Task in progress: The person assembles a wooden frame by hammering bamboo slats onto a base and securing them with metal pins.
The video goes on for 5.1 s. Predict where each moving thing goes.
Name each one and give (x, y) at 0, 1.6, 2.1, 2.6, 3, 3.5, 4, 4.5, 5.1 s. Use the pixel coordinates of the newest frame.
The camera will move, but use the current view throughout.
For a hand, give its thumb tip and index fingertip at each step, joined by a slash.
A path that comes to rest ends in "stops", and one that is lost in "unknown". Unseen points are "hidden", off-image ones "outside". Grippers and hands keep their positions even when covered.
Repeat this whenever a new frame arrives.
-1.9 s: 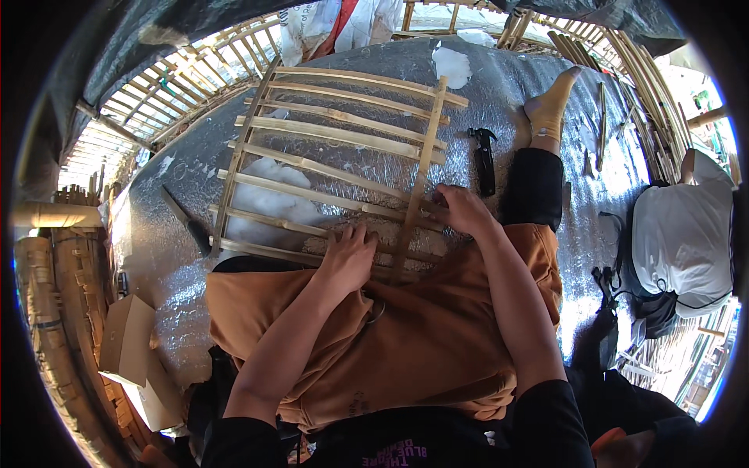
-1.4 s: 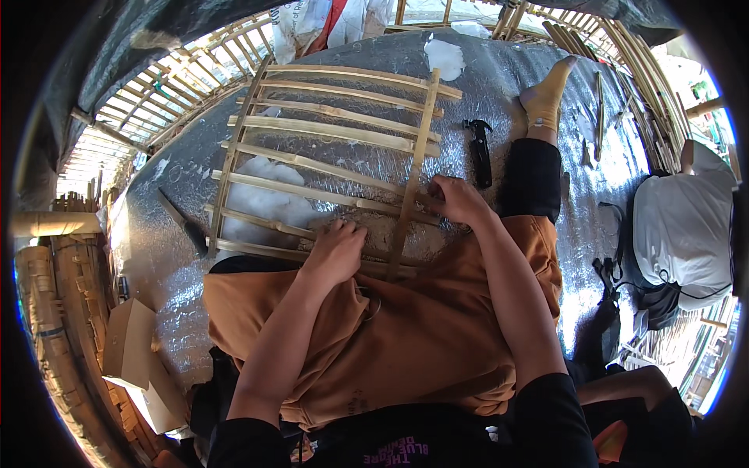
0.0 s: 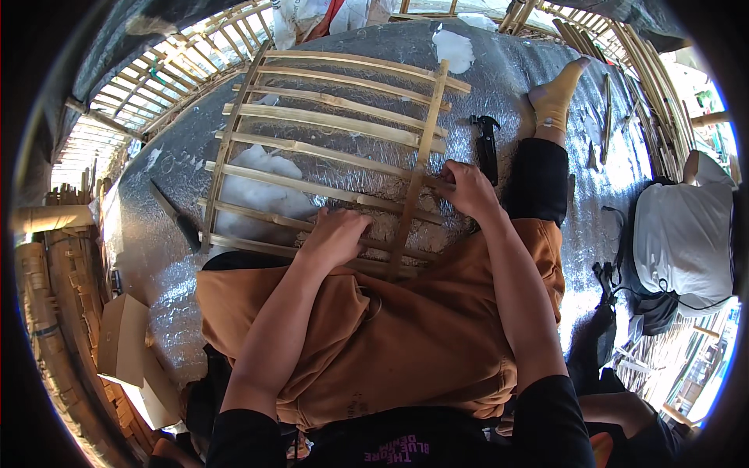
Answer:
bamboo slat frame: (328, 157) (314, 143) (290, 146) (292, 145) (288, 141) stops
left hand: (355, 249)/(363, 227) (224, 127)/(213, 133) (198, 136)/(188, 141) (225, 136)/(204, 124) (296, 169)/(272, 151) (350, 207)/(324, 145) (338, 231)/(326, 146) (334, 230)/(324, 147) (335, 225)/(324, 146)
right hand: (440, 189)/(448, 176) (410, 155)/(424, 152) (376, 145)/(393, 139) (380, 158)/(397, 130) (375, 158)/(392, 135) (379, 163)/(394, 134) (397, 228)/(408, 221) (391, 234)/(400, 226) (394, 234)/(400, 209)

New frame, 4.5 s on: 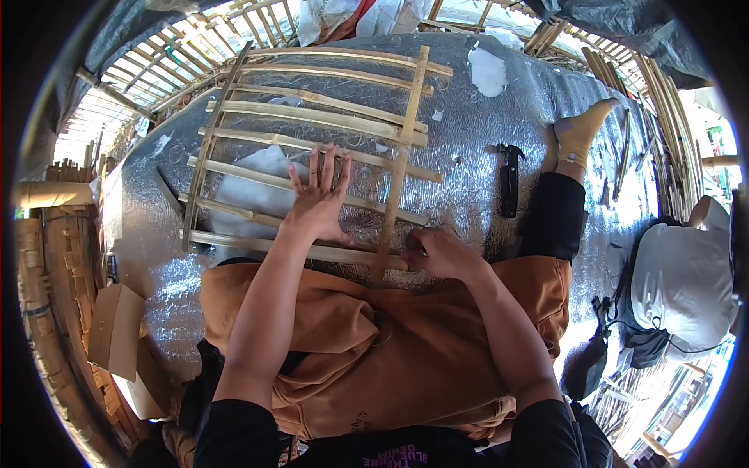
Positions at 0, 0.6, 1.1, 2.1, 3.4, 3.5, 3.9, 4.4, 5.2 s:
left hand: (347, 244)/(346, 157) (349, 239)/(346, 156) (351, 234)/(347, 155) (355, 214)/(352, 151) (352, 231)/(356, 219) (352, 233)/(357, 220) (370, 216)/(359, 217) (382, 211)/(359, 216) (381, 211)/(360, 212)
right hand: (405, 254)/(414, 247) (409, 255)/(416, 230) (412, 245)/(422, 221) (433, 212)/(434, 199) (424, 215)/(430, 198) (425, 216)/(431, 198) (422, 213)/(431, 199) (422, 213)/(431, 197) (432, 197)/(452, 175)

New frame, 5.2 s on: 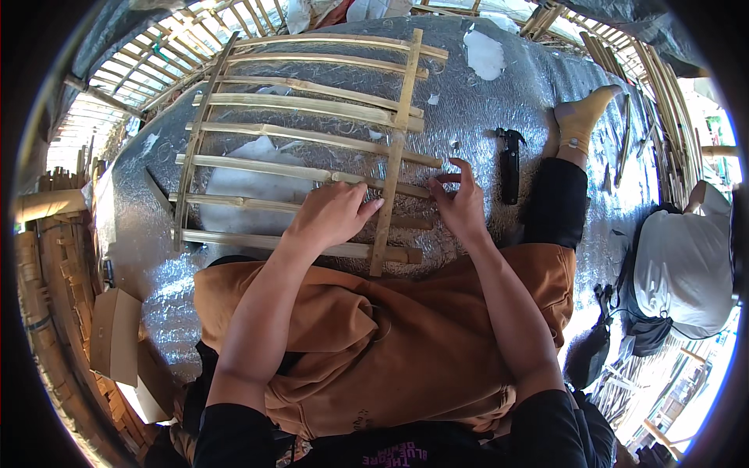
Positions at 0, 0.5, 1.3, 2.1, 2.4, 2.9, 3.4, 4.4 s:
left hand: (377, 201)/(355, 202) (377, 201)/(354, 202) (378, 202)/(357, 199) (376, 199)/(357, 196) (375, 199)/(355, 197) (376, 202)/(354, 201) (377, 200)/(356, 197) (377, 199)/(366, 184)
right hand: (430, 184)/(450, 161) (430, 179)/(446, 162) (437, 172)/(441, 168) (436, 174)/(447, 161) (434, 173)/(447, 160) (433, 174)/(447, 161) (433, 175)/(447, 159) (424, 119)/(422, 106)

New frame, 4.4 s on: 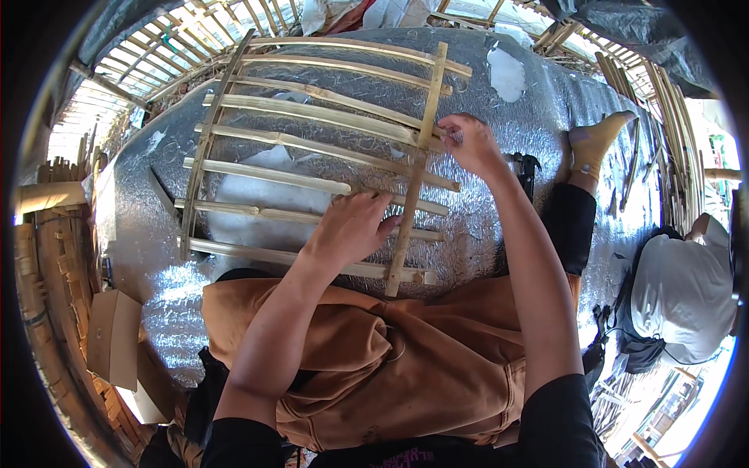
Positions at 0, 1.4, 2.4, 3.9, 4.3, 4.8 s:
left hand: (396, 219)/(385, 202) (396, 226)/(407, 185) (411, 242)/(420, 209) (409, 239)/(419, 208) (407, 236)/(417, 206) (389, 226)/(393, 210)
right hand: (445, 137)/(443, 124) (502, 110)/(516, 97) (460, 119)/(458, 110) (443, 158)/(448, 134) (442, 150)/(447, 131) (429, 162)/(452, 130)

